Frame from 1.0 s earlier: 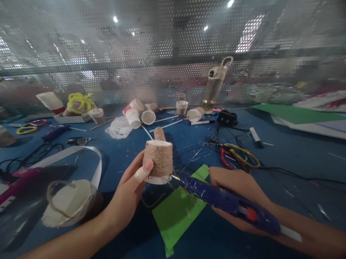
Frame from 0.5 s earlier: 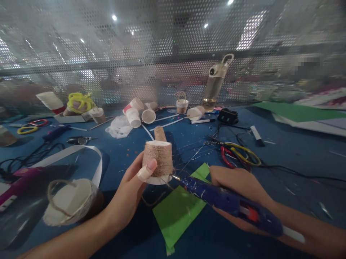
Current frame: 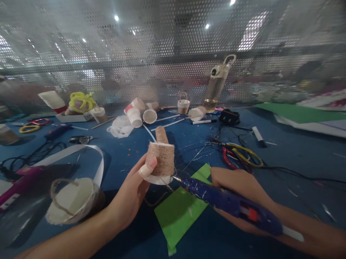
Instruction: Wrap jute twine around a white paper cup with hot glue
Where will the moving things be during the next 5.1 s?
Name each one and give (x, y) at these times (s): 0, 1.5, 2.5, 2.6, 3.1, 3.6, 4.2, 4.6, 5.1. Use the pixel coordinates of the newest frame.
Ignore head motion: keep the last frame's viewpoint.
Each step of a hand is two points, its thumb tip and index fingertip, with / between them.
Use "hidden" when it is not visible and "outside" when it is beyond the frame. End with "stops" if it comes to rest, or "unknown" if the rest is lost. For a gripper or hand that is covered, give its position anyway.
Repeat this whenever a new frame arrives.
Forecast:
twine-wrapped paper cup: (161, 163) (168, 166) (174, 170) (174, 170) (178, 175) (170, 168) (159, 163) stops
blue hot glue gun: (231, 202) (232, 195) (225, 166) (226, 166) (228, 170) (232, 183) (235, 204) (236, 202) (231, 209)
left hand: (153, 156)/(161, 148) (164, 161)/(169, 152) (165, 166)/(170, 155) (166, 166)/(170, 155) (167, 168)/(174, 157) (163, 163)/(174, 153) (151, 158)/(158, 145) (149, 158)/(156, 144) (158, 162)/(159, 148)
right hand: (216, 200)/(227, 200) (197, 202)/(203, 185) (197, 178)/(204, 186) (198, 178)/(205, 186) (196, 180)/(205, 183) (197, 189)/(201, 184) (206, 199)/(219, 202) (213, 194)/(226, 205) (212, 201)/(224, 202)

